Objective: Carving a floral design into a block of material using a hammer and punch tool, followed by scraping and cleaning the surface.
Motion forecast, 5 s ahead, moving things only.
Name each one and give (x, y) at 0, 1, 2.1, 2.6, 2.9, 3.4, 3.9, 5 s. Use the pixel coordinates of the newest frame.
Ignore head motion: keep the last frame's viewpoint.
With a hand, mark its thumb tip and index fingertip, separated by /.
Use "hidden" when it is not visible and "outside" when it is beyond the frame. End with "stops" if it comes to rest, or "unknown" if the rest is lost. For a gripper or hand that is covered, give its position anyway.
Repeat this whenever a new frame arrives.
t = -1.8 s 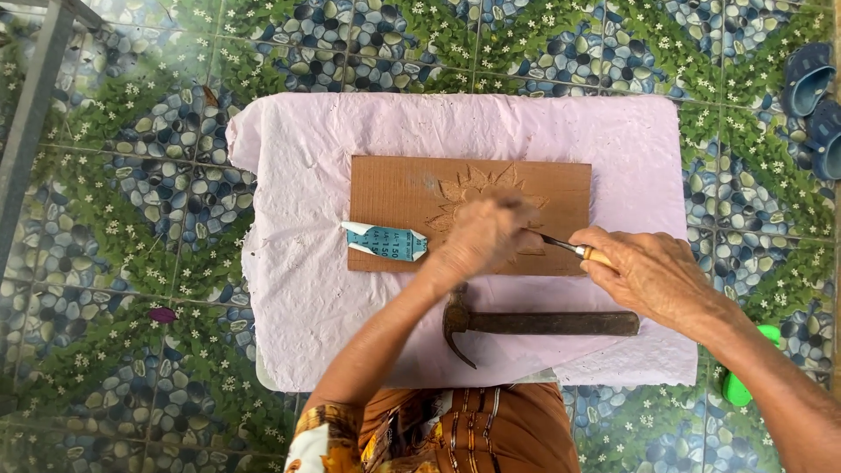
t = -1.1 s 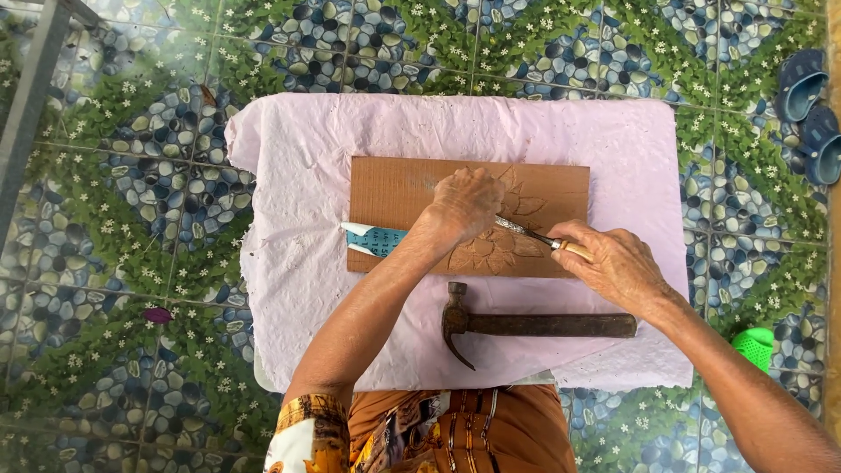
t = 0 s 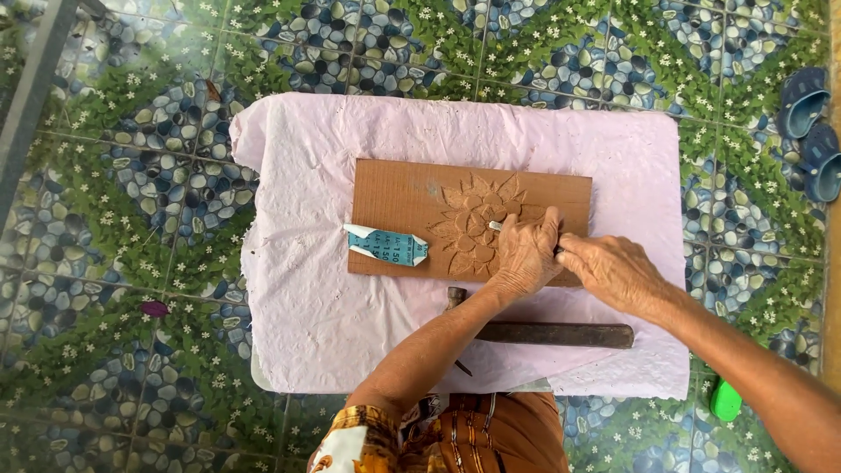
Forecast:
wood-handled metal chisel: (552, 246) (548, 237) (549, 250) (561, 256) (554, 254) (554, 263) (548, 259) (544, 277)
left hand: (559, 255)/(556, 226) (557, 253)/(556, 228) (566, 267)/(564, 235) (568, 268)/(572, 230) (552, 265)/(566, 230) (557, 266)/(562, 244) (489, 275)/(503, 240) (489, 281)/(490, 247)
right hand: (566, 255)/(560, 256) (559, 242)/(561, 251) (568, 266)/(554, 254) (569, 269)/(579, 251) (565, 266)/(569, 275) (570, 265)/(567, 278) (560, 266)/(565, 284) (547, 286)/(553, 294)

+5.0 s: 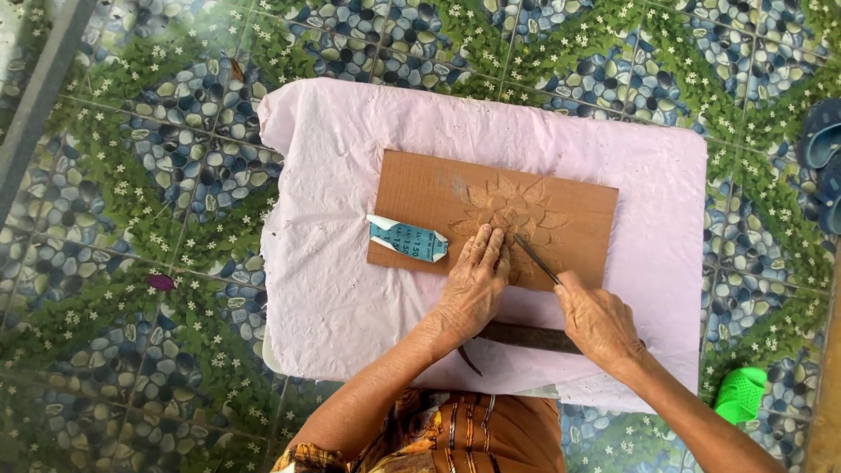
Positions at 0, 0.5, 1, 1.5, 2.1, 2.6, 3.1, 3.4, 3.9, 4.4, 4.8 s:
wood-handled metal chisel: (556, 281) (558, 268) (555, 272) (553, 271) (550, 275) (559, 253) (553, 256) (563, 250) (560, 251) (563, 251) (564, 220)
right hand: (558, 290)/(564, 299) (560, 275)/(565, 283) (555, 281)/(564, 287) (551, 284)/(560, 289) (549, 282)/(557, 291) (566, 260)/(558, 248) (558, 268)/(552, 256) (569, 256)/(561, 242) (567, 260)/(556, 246) (570, 256)/(558, 247) (580, 220)/(563, 218)

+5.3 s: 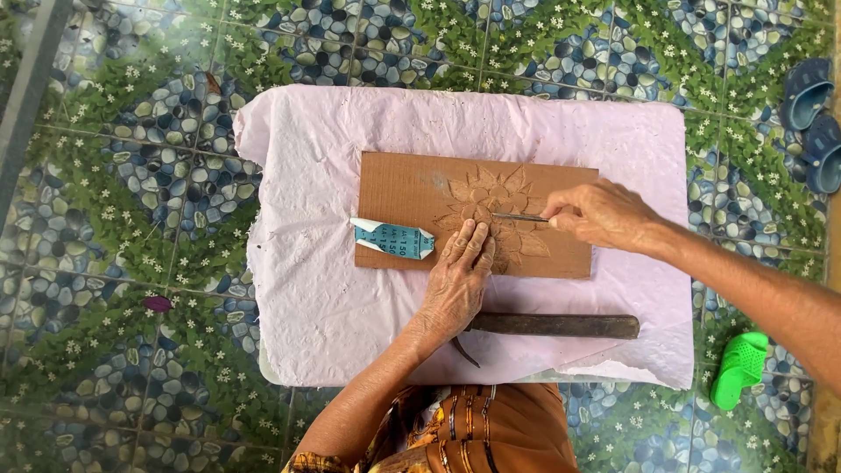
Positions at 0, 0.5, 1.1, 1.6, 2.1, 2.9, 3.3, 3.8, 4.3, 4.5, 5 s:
wood-handled metal chisel: (551, 219) (542, 200) (490, 197) (531, 167) (507, 178) (493, 173) (487, 174) (488, 176) (494, 176) (495, 178) (554, 190)
left hand: (484, 270)/(491, 242) (484, 269)/(492, 242) (496, 210)/(498, 204) (499, 273)/(484, 241) (503, 292)/(480, 252) (504, 291)/(483, 255) (505, 291)/(485, 251) (505, 290)/(485, 251) (504, 292)/(486, 253) (503, 292)/(485, 255) (507, 280)/(491, 238)
right hand: (563, 219)/(556, 223) (545, 206)/(540, 210) (492, 184)/(499, 176) (558, 82)/(559, 120) (506, 112)/(524, 137) (468, 120)/(493, 140) (458, 133)/(485, 147) (463, 137)/(484, 155) (479, 134)/(502, 151) (479, 139)/(499, 156) (560, 133)/(577, 149)

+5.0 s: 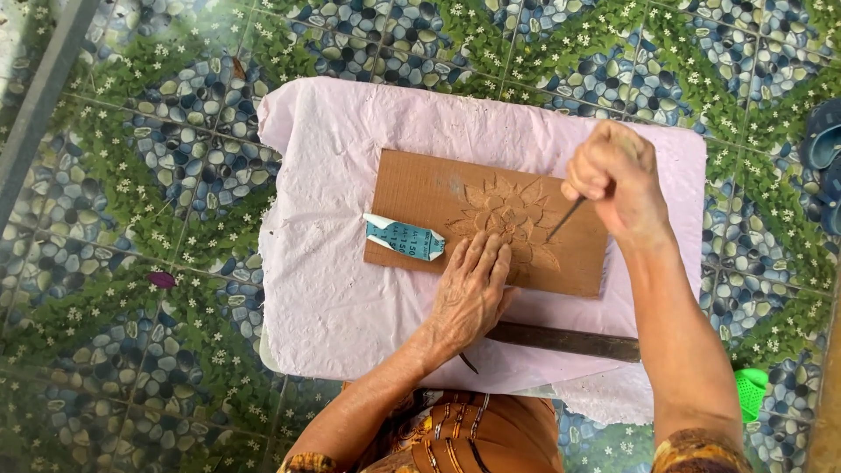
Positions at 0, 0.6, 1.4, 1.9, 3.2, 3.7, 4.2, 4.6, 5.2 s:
wood-handled metal chisel: (578, 204) (616, 239) (581, 269) (597, 262) stops
folded blue and white sandpaper: (403, 238) (403, 238) (403, 238) (403, 238) (592, 150) (518, 216) (531, 216) (522, 217) (583, 156)
left hand: (518, 289)/(507, 245) (517, 273)/(518, 242) (508, 299)/(505, 265) (421, 293)/(407, 297) (427, 297)/(428, 294) (445, 294)/(442, 289) (446, 295)/(443, 290) (442, 295)/(441, 291) (433, 295)/(431, 293)
right hand: (589, 148)/(604, 165) (692, 245)/(685, 244) (580, 292)/(596, 275) (478, 261)/(486, 239) (609, 171)/(620, 158) (521, 235)/(526, 227) (539, 234)/(536, 227) (541, 233)/(520, 230) (590, 176)/(578, 163)

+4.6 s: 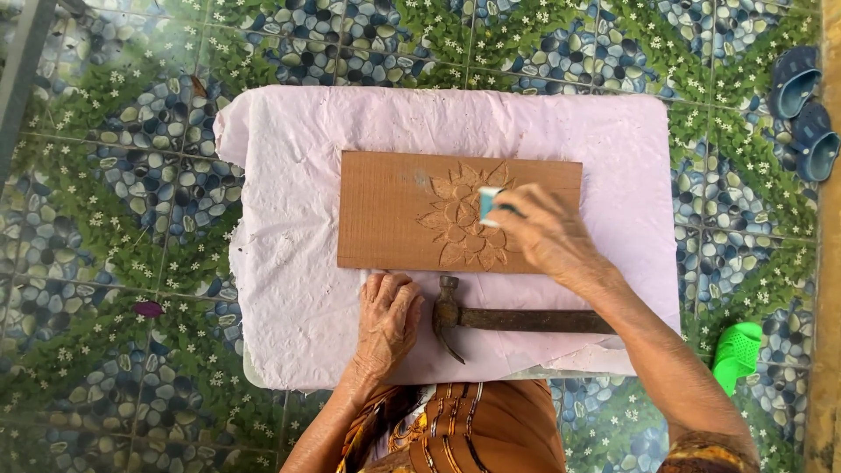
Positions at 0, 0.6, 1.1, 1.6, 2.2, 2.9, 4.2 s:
folded blue and white sandpaper: (494, 206) (546, 137) (466, 227) (582, 127) (446, 222) (505, 119) (486, 167)
left hand: (422, 294)/(421, 290) (413, 295)/(412, 293) (417, 300)/(415, 299) (413, 303)/(411, 300) (419, 307)/(419, 298) (414, 311)/(413, 302) (426, 310)/(424, 302)
right hand: (516, 220)/(494, 219) (557, 156)/(543, 145) (487, 227)/(484, 224) (593, 151)/(592, 143) (475, 200)/(450, 203) (543, 133)/(515, 103) (535, 170)/(527, 173)

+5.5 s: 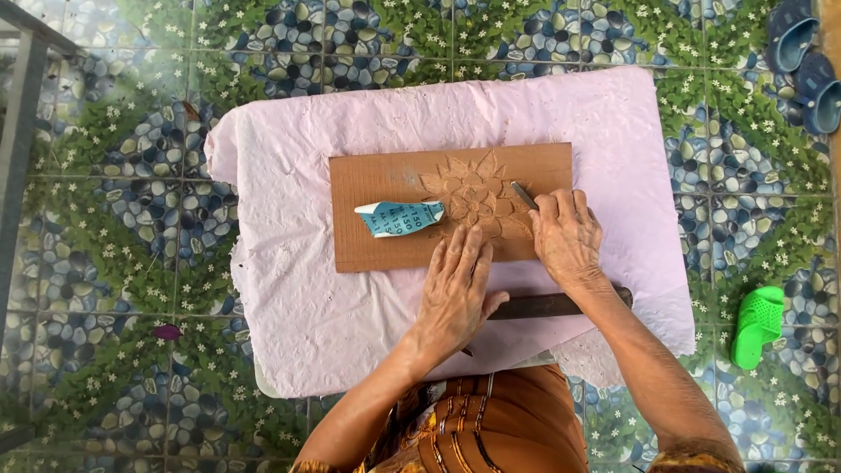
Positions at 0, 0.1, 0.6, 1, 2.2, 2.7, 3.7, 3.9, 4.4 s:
wood-handled metal chisel: (556, 226) (556, 227) (562, 219) (548, 212) (536, 222) (538, 220) (541, 211) stops
left hand: (506, 291)/(488, 245) (507, 283)/(485, 235) (497, 295)/(480, 252) (492, 299)/(480, 262) (494, 293)/(482, 239) stops
right hand: (529, 212)/(541, 203) (532, 211)/(541, 204) (521, 198)/(525, 198) (510, 195)/(516, 195) (492, 212)/(488, 201) (494, 210)/(495, 208) (499, 215)/(501, 216) (501, 212)/(503, 214) (507, 211)/(500, 210)

